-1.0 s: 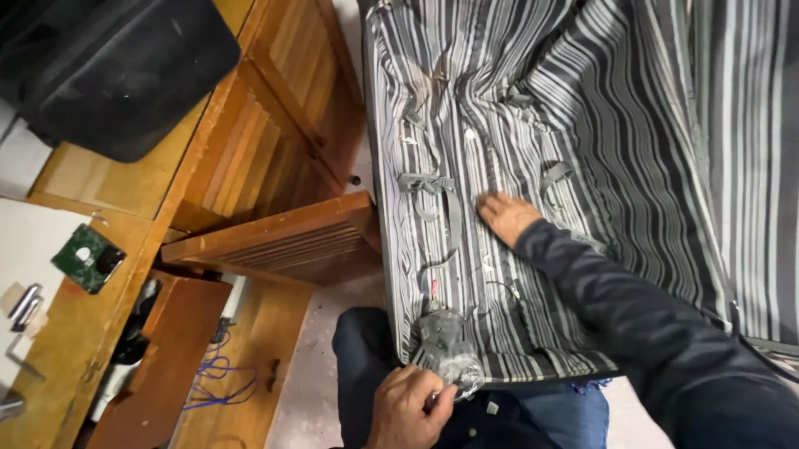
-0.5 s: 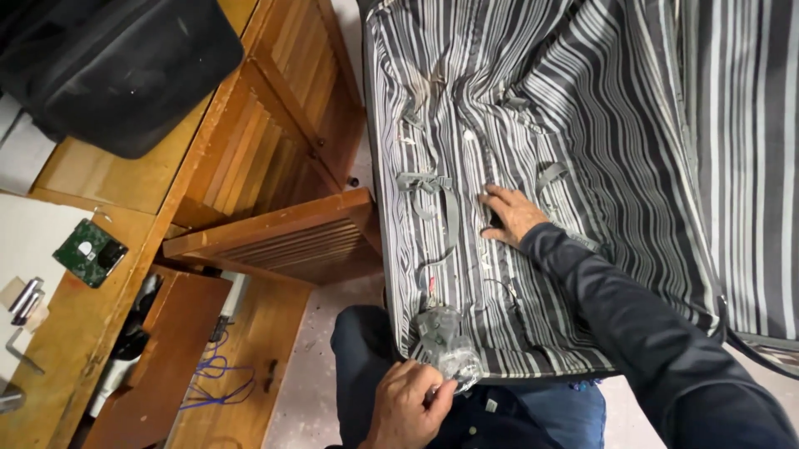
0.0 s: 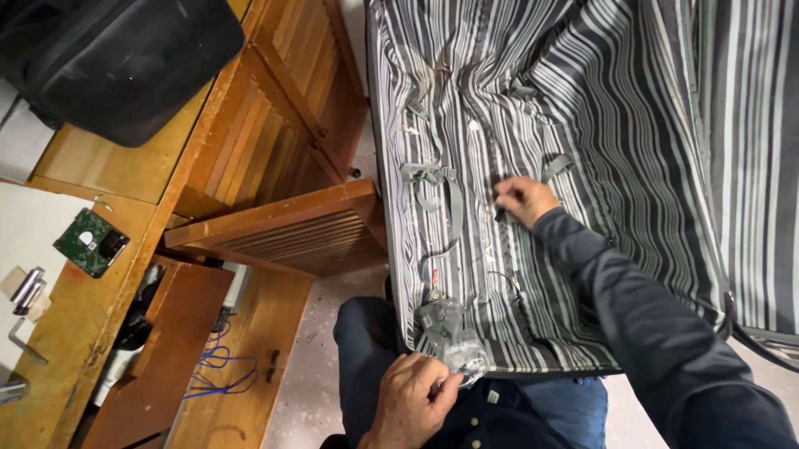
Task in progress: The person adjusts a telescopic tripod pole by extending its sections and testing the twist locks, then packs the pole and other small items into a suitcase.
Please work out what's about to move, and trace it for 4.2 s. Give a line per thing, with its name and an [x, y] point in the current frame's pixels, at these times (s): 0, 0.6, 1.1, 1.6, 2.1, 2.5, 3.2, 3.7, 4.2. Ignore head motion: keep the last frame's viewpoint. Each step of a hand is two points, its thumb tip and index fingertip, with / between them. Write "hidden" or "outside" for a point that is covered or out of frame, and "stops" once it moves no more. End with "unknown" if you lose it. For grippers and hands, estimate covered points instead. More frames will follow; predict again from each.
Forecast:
small black and yellowish stick: [501, 211] [512, 218] [540, 256] [535, 247] [530, 237] stops
left hand: [457, 375]/[435, 388] [455, 369]/[438, 384] [456, 368]/[440, 383] [442, 369]/[431, 382] [435, 361]/[426, 373] [437, 358]/[427, 373] [435, 361]/[426, 374] [443, 361]/[431, 374] [440, 336]/[442, 348]
right hand: [500, 202]/[497, 192] [500, 207]/[497, 196] [505, 207]/[496, 207] [503, 248]/[493, 229] [535, 220]/[563, 213] [537, 223]/[560, 235] [574, 233]/[582, 234] [578, 304]/[571, 283] [490, 379]/[464, 334]

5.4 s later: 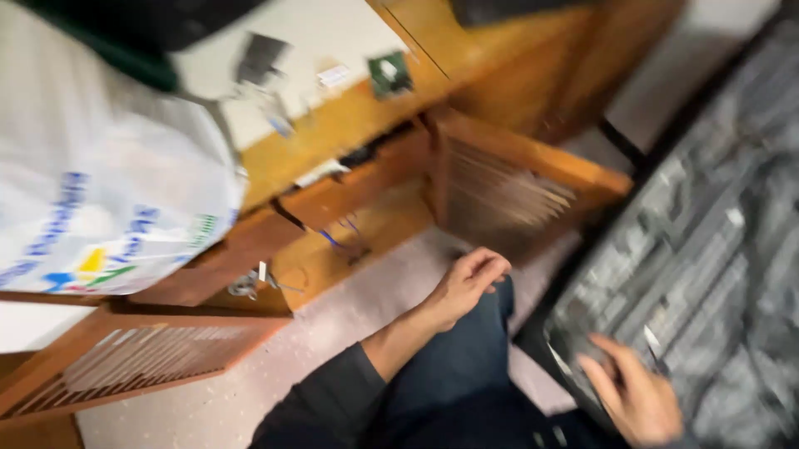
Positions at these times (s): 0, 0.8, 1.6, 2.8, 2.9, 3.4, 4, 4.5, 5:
clear plastic bag of small parts: [582, 349] [608, 374] [626, 390] outside outside [370, 2] [439, 40] stops
suitcase with striped lining: [705, 268] [705, 268] [705, 268] [705, 268] [705, 268] [705, 268] [767, 294] [735, 285] [767, 290]
left hand: [500, 261]/[506, 267] [584, 393]/[607, 329] [613, 379]/[633, 351] outside outside [384, 19]/[374, 12] [649, 233]/[616, 194] [619, 218]/[606, 212] [632, 219]/[608, 205]
right hand: [588, 369]/[599, 340] [612, 375]/[630, 350] outside/[650, 423] [652, 383]/[640, 365] [634, 387]/[641, 369] outside outside outside outside

